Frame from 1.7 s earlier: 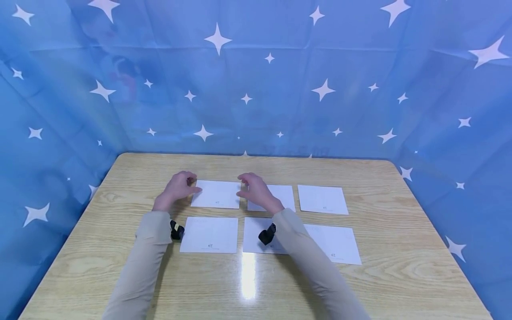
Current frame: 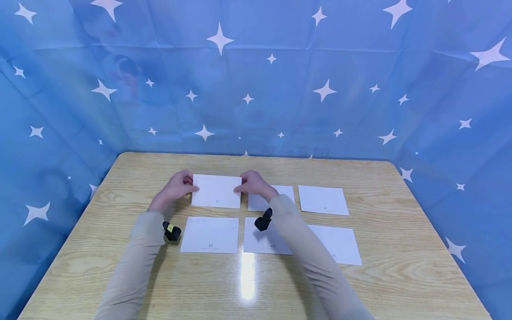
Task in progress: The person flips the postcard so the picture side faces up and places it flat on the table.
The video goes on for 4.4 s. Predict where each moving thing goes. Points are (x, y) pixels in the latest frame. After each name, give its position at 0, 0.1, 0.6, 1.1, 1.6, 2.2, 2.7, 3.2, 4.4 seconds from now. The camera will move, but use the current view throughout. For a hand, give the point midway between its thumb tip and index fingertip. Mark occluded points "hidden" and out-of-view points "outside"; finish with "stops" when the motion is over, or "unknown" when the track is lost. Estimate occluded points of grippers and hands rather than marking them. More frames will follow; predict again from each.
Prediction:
left hand: (201, 185) (201, 185) (199, 183) (201, 183) (199, 181) (201, 183) (203, 186) (205, 187) (231, 181)
right hand: (244, 189) (245, 189) (247, 185) (245, 181) (245, 182) (244, 184) (241, 187) (240, 190) (263, 183)

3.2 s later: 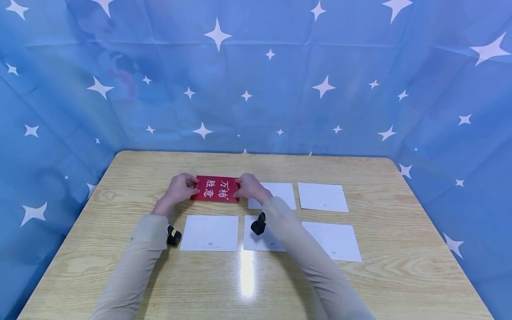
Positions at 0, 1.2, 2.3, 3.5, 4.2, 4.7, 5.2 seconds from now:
left hand: (204, 186) (230, 179) (262, 186) (263, 189) (263, 186) stops
right hand: (239, 188) (263, 180) (288, 185) (287, 190) (298, 190) (302, 194) (304, 191)

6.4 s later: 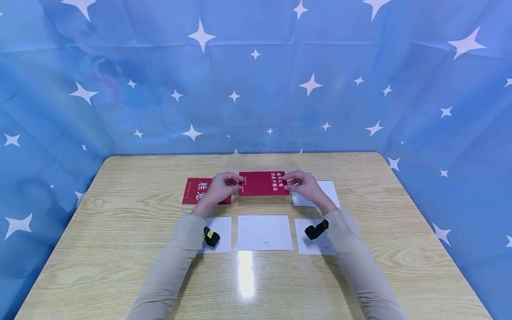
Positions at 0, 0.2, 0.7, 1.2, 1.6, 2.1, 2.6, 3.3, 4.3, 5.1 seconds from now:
left hand: (248, 184) (249, 185) (251, 190) (252, 191) (253, 192) (263, 186) (289, 185) (301, 186) stops
right hand: (290, 183) (289, 186) (288, 188) (286, 191) (285, 192) (293, 183) (318, 182) (340, 185) (338, 190) (345, 186)

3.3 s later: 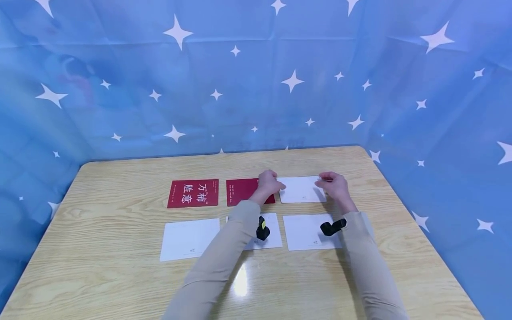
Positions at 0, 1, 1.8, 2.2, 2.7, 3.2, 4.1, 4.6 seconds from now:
blue postcard with white back: (302, 189) (300, 188) (303, 186) (305, 182) (308, 178) (308, 179) (305, 186) (305, 188)
left hand: (288, 183) (285, 186) (286, 187) (287, 181) (292, 177) (293, 177) (293, 188) (293, 192)
right hand: (325, 179) (324, 185) (330, 180) (333, 178) (336, 177) (338, 181) (330, 186) (330, 189)

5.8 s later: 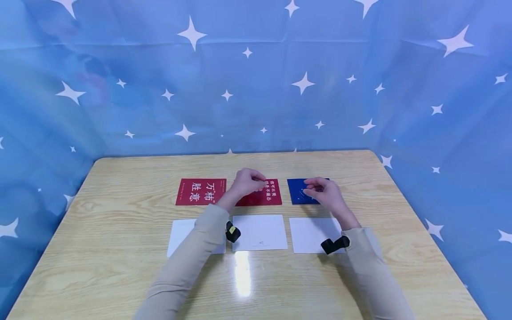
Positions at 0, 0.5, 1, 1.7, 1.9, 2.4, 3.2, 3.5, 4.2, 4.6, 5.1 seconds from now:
pale postcard with dark characters: (190, 234) (190, 234) (190, 234) (190, 234) (190, 234) (190, 234) (195, 238) (195, 239) (191, 226) (189, 223) (187, 220)
left hand: (272, 182) (252, 183) (223, 190) (192, 209) (186, 214) (179, 223) (180, 227) (179, 226) (170, 220) (167, 221) (165, 222)
right hand: (311, 187) (290, 189) (265, 195) (233, 210) (229, 215) (226, 222) (224, 227) (225, 228) (220, 219) (220, 218) (222, 222)

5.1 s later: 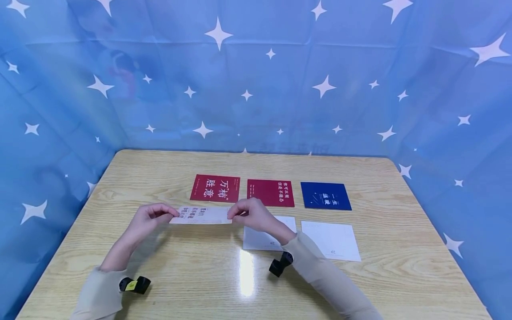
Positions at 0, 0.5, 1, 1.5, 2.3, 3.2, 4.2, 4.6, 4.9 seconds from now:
left hand: (181, 216) (185, 218) (188, 220) (189, 220) (200, 214) (249, 219) (255, 222) stops
right hand: (236, 219) (233, 224) (233, 227) (233, 229) (240, 224) (276, 218) (291, 223) stops

